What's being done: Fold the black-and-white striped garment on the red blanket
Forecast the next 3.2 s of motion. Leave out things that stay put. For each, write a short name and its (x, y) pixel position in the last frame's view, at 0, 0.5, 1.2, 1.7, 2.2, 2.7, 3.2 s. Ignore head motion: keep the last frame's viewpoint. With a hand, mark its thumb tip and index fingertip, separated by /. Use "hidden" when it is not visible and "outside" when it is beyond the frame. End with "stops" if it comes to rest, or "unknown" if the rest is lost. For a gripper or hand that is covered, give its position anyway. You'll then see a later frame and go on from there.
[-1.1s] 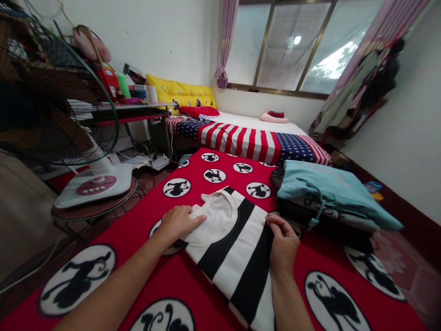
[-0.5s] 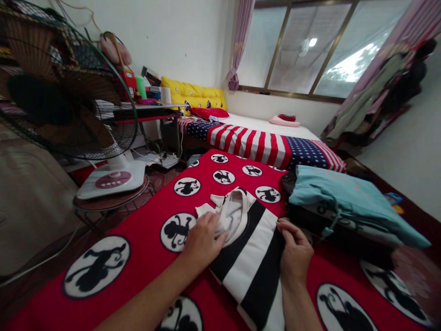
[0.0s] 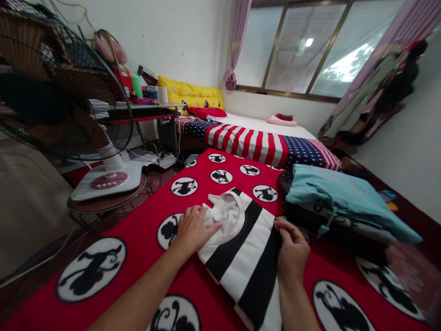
left hand: (219, 223)/(207, 210) (219, 223)/(212, 206) (232, 207)/(222, 196) (240, 206)/(238, 209) (260, 221)/(259, 202) (237, 222)/(237, 207) (192, 196)/(194, 193)
right hand: (280, 226)/(278, 224) (281, 225)/(279, 224) (281, 225)/(279, 224) (281, 225)/(279, 224) (281, 225)/(279, 223) (281, 225)/(279, 224) (292, 228)/(297, 225)

